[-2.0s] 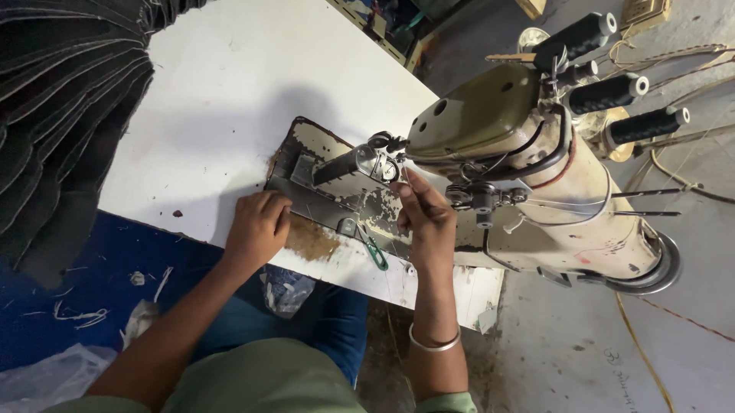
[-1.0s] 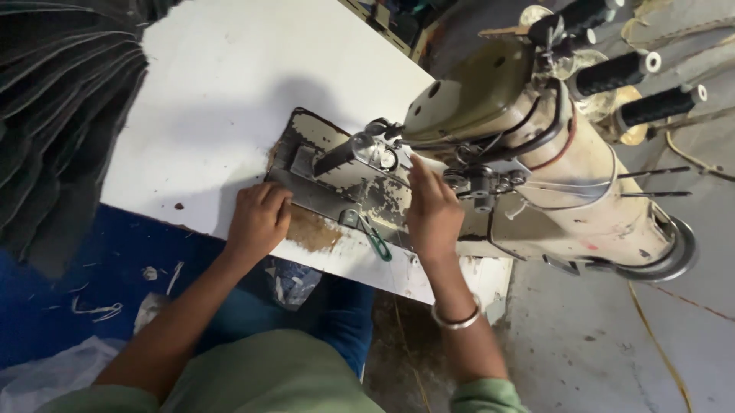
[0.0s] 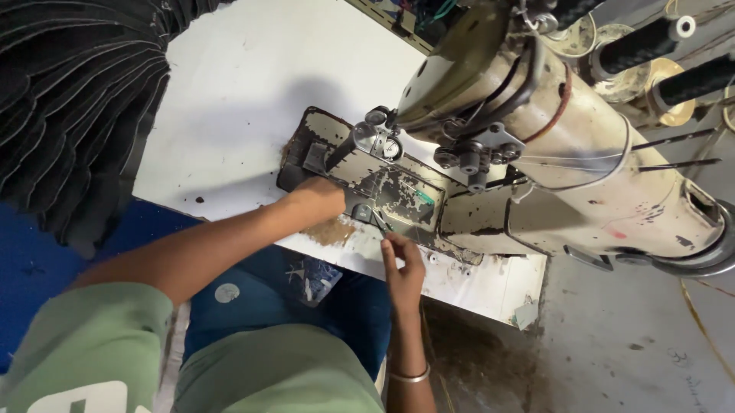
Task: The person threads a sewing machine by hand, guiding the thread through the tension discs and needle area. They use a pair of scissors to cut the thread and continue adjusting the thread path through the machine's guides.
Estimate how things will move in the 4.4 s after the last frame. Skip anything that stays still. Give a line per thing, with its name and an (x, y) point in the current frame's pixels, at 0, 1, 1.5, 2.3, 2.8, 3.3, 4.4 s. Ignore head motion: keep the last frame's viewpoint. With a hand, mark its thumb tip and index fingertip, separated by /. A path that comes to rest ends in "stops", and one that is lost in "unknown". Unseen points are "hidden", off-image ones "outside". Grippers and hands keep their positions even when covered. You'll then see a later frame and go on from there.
sewing machine needle: hidden (351, 262) (353, 274) (357, 274) (348, 269) (266, 179) hidden
sewing machine needle: hidden (359, 261) (360, 271) (363, 270) (360, 260) (395, 172) (390, 143)
left hand: (328, 208)/(328, 204) (343, 267)/(349, 262) (345, 280)/(354, 273) (348, 283)/(355, 273) (343, 280)/(344, 270) (271, 181)/(267, 172) (271, 179)/(269, 175)
right hand: (386, 244)/(389, 236) (372, 262)/(365, 263) (371, 273)/(368, 267) (375, 271)/(375, 261) (360, 275)/(367, 254) (393, 183)/(407, 167) (390, 152)/(413, 159)

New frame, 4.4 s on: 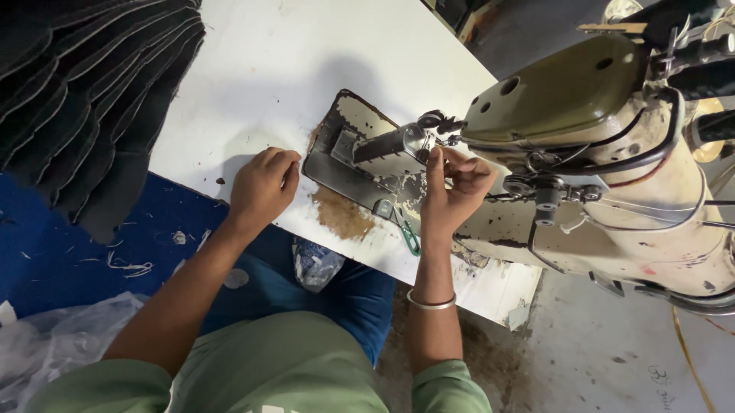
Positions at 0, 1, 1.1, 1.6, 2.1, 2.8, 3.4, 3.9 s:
sewing machine needle: (439, 143) (437, 139) (437, 139) (441, 141) (448, 160) (437, 139) stops
right hand: (437, 153)/(462, 166) (439, 148)/(468, 178) (439, 147)/(468, 178) (441, 148)/(466, 181) (453, 167)/(457, 167) (442, 147)/(443, 151) stops

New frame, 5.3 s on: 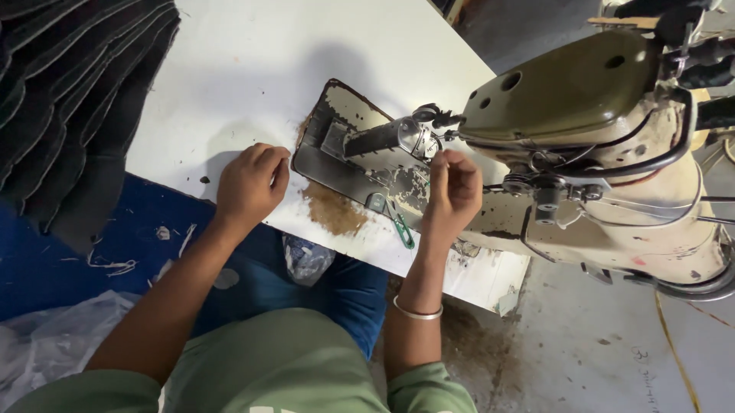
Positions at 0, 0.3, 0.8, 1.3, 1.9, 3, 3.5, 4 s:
small metal bobbin cover plate: (376, 202) (376, 202) (376, 202) (376, 202) (384, 188) (427, 149) (421, 147) hidden
sewing machine needle: (440, 147) (430, 134) hidden hidden hidden hidden hidden hidden
metal sewing machine handwheel: (703, 286) (703, 286) (703, 286) (703, 286) (703, 286) (699, 277) (703, 273) (707, 268)
left hand: (285, 161)/(286, 156) (284, 161)/(284, 156) (285, 161)/(283, 157) (289, 160)/(290, 155) (286, 164)/(287, 157) (418, 165)/(416, 143) (414, 167)/(413, 145) (384, 166)/(391, 159)
right hand: (443, 158)/(445, 156) (432, 141)/(436, 147) (431, 152)/(438, 151) (385, 198)/(395, 183) (386, 197)/(396, 191) (719, 279)/(707, 262) unknown

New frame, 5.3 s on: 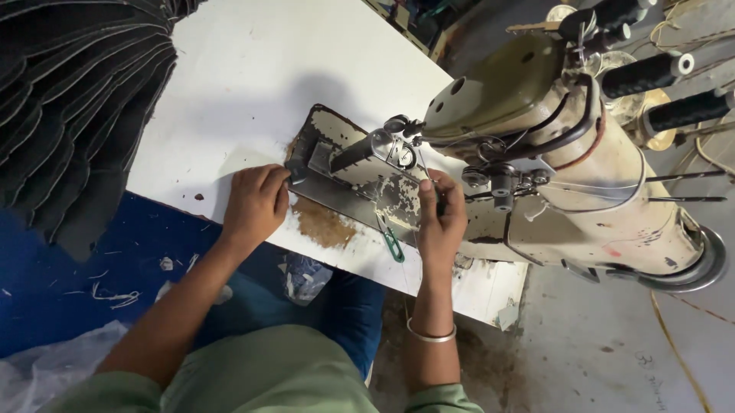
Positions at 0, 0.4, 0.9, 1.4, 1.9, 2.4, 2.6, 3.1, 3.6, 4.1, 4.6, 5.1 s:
right hand: (425, 183)/(429, 175) (422, 180)/(427, 173) (421, 179)/(427, 172) (420, 180)/(426, 171) (426, 178)/(426, 168) (421, 176)/(423, 182) (422, 175)/(427, 181) (424, 177)/(429, 180) (424, 175)/(430, 179) (436, 174)/(424, 176) (423, 177)/(426, 183) (423, 169)/(428, 163)

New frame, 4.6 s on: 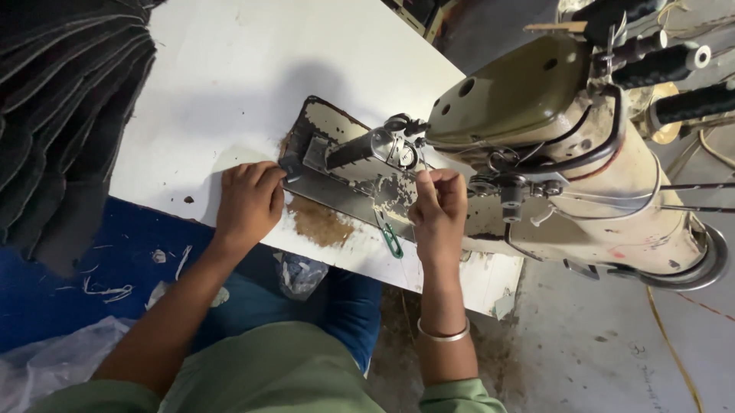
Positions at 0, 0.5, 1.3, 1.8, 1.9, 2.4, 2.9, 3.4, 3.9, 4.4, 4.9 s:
small green-handled screwdriver: (426, 169) (425, 161) (421, 158) (432, 185) (432, 183) (421, 156) (415, 173) (427, 212) (449, 241) (468, 264) (468, 264)
left hand: (280, 187)/(283, 175) (279, 186)/(280, 175) (280, 185)/(283, 175) (281, 186)/(283, 175) (280, 186)/(282, 175) (381, 128)/(381, 128) (382, 125)/(388, 127) (392, 135)/(392, 135) (391, 153)/(383, 131) (415, 163)/(409, 154) (410, 175)/(407, 161)
right hand: (424, 176)/(427, 181) (424, 169)/(429, 162) (427, 161)/(412, 170) (423, 159)/(428, 151) (422, 159)/(427, 152) (424, 160)/(420, 157) (428, 165)/(418, 176) (427, 215)/(421, 209) (450, 256)/(455, 253) (406, 269)/(411, 265) (393, 242)/(397, 239)

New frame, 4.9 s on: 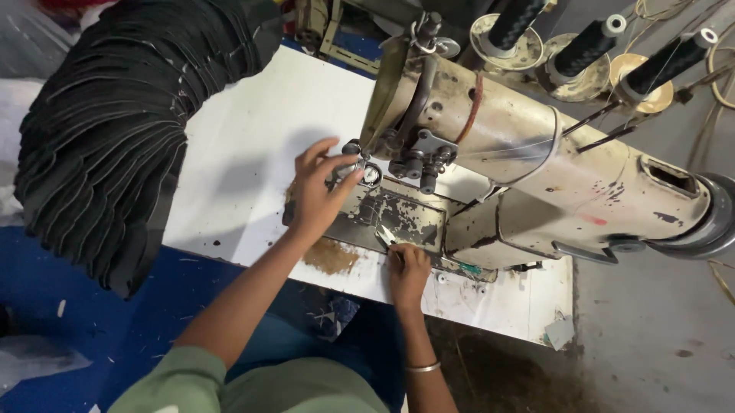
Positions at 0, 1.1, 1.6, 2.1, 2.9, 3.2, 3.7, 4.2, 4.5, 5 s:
green thread snips: (390, 241) (405, 245) (414, 254) stops
thin sewing thread: (359, 162) hidden hidden (351, 242) (310, 199) (337, 201) (333, 218) (295, 264) (262, 307) hidden
left hand: (360, 177)/(353, 165) (325, 216)/(328, 210) unknown
right hand: (391, 255)/(393, 251) (405, 260)/(413, 259) (332, 235)/(318, 222) (326, 307)/(339, 312) (385, 291)/(385, 276) (431, 223)/(456, 203) (411, 186)/(438, 160) (399, 188)/(425, 165) (308, 227)/(305, 206) (282, 195)/(286, 190)

